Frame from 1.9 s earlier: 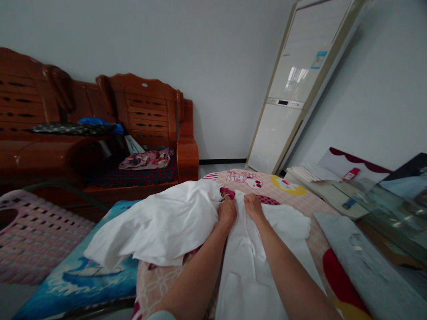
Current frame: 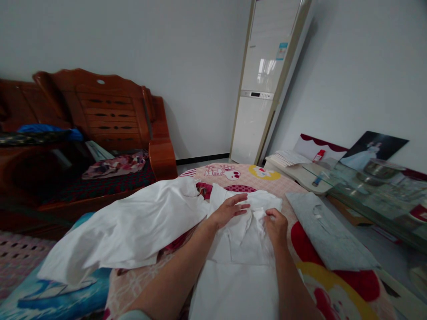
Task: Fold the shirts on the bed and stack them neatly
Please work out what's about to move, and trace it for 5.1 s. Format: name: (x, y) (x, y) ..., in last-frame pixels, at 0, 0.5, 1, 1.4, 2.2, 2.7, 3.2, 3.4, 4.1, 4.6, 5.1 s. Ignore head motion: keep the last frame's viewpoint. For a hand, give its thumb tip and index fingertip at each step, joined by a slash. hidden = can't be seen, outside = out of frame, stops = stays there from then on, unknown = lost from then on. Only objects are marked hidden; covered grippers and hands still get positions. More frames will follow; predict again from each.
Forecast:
white T-shirt: (242, 253) (242, 253) (243, 252) (242, 251) (244, 249) (246, 246) (246, 249) (246, 248) (241, 251) stops
left hand: (244, 206)/(247, 196) (249, 229)/(255, 217) (253, 211)/(252, 203) (235, 210)/(244, 204) (230, 211)/(233, 198) (231, 212)/(233, 199) (231, 208)/(233, 199) (228, 206)/(230, 198) (227, 205)/(230, 198) (227, 205)/(229, 199) (239, 213)/(241, 201)
right hand: (267, 217)/(264, 214) (278, 214)/(278, 213) (273, 213)/(272, 211) (262, 214)/(257, 213) (271, 191)/(266, 189) (264, 185)/(262, 186) (269, 188)/(265, 186) (262, 195)/(257, 192) (250, 230)/(248, 230) (255, 233)/(252, 236) (249, 233)/(245, 220)

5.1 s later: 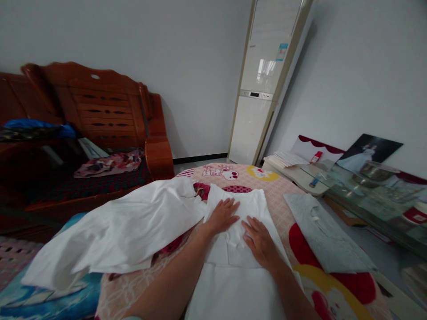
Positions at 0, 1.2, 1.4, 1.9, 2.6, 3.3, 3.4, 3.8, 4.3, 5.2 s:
left hand: (237, 214)/(239, 202) (206, 235)/(209, 237) (207, 240)/(213, 236) (207, 235)/(215, 231) (210, 232)/(215, 229) (222, 248)/(228, 239) (222, 248)/(228, 238) (223, 241)/(227, 240) (254, 250)/(264, 247) (251, 252)/(260, 251)
right hand: (247, 235)/(243, 222) (271, 266)/(264, 259) (273, 269)/(263, 262) (254, 266)/(246, 264) (229, 248)/(227, 253) (233, 255)/(226, 254) (238, 253)/(229, 250) (279, 243)/(271, 234) (275, 245)/(266, 232) (269, 247)/(260, 232)

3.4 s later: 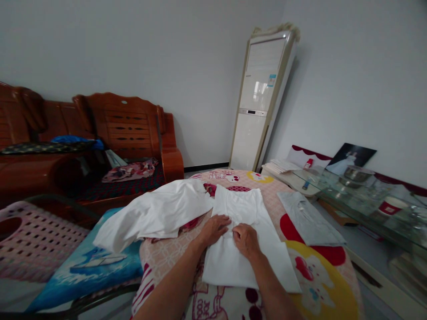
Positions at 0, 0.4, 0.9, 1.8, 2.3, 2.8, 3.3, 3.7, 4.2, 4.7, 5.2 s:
white T-shirt: (242, 232) (241, 233) (240, 233) (241, 232) (241, 233) (242, 233) (242, 233) (242, 234) (243, 224) (240, 214) (240, 213)
left hand: (227, 229)/(232, 222) (228, 222)/(231, 222) (252, 231)/(259, 229) (249, 233)/(257, 232) (247, 232)/(254, 228) (226, 237)/(223, 234) (225, 246)/(223, 238) (225, 245)/(224, 241) (222, 208)/(223, 208) (223, 189)/(224, 189) (230, 207)/(231, 196)
right hand: (239, 231)/(233, 231) (271, 224)/(265, 219) (268, 226)/(261, 218) (265, 230)/(257, 220) (254, 227)/(256, 217) (269, 234)/(261, 230) (269, 248)/(263, 241) (272, 248)/(266, 246) (269, 211)/(265, 214) (261, 196)/(256, 194) (250, 209)/(249, 200)

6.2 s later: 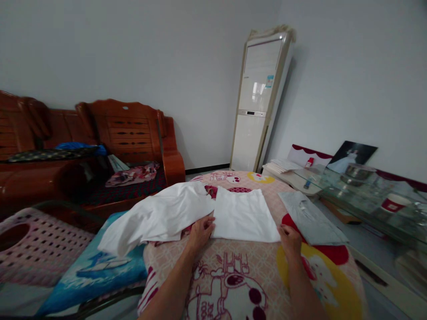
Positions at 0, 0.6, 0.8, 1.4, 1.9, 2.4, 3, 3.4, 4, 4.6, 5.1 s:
left hand: (213, 225)/(214, 219) (217, 229)/(218, 221) (218, 228)/(219, 220) (217, 227)/(215, 220) (215, 226)/(213, 220) (226, 236)/(228, 221) (234, 224)/(233, 212) (232, 225)/(231, 213) (232, 224)/(231, 213) (232, 206)/(233, 197) (219, 196)/(216, 190)
right hand: (279, 226)/(278, 230) (275, 227)/(278, 235) (276, 227)/(277, 233) (278, 230)/(277, 234) (281, 233)/(278, 230) (256, 231)/(255, 220) (259, 229)/(260, 220) (259, 229)/(262, 220) (259, 228)/(263, 220) (249, 207)/(252, 201) (259, 195)/(260, 192)

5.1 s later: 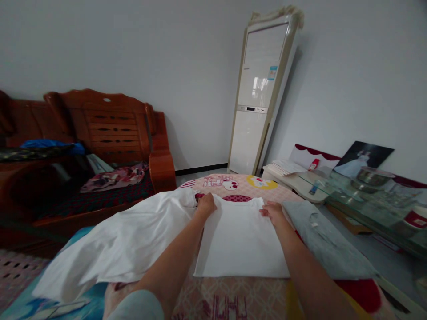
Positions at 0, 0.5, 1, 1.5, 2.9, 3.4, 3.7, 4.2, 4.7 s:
white T-shirt: (240, 236) (240, 236) (242, 234) (242, 253) (241, 251) (240, 250) stops
left hand: (213, 207)/(210, 198) (215, 206)/(215, 205) (217, 200)/(216, 200) (213, 228)/(215, 228) (233, 241)/(234, 223) (219, 244)/(223, 224) (209, 238)/(219, 225) (217, 232)/(218, 223) (213, 225)/(219, 220)
right hand: (261, 206)/(263, 201) (260, 202)/(262, 200) (265, 204)/(268, 202) (285, 237)/(281, 239) (252, 235)/(251, 221) (259, 242)/(258, 227) (265, 238)/(257, 227) (266, 233)/(259, 227) (267, 229)/(259, 225)

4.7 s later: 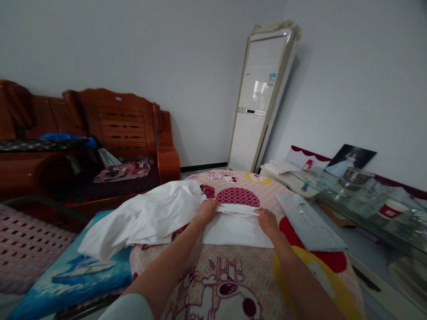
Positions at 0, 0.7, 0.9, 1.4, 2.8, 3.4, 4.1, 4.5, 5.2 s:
left hand: (215, 210)/(220, 206) (214, 218)/(222, 215) (213, 220)/(222, 215) (212, 206)/(213, 202) (229, 221)/(231, 210) (209, 211)/(210, 205) unknown
right hand: (260, 215)/(254, 212) (262, 221)/(256, 218) (261, 222)/(256, 219) (250, 216)/(249, 211) (253, 225)/(253, 215) (275, 222)/(270, 222) (267, 223)/(268, 221) stops

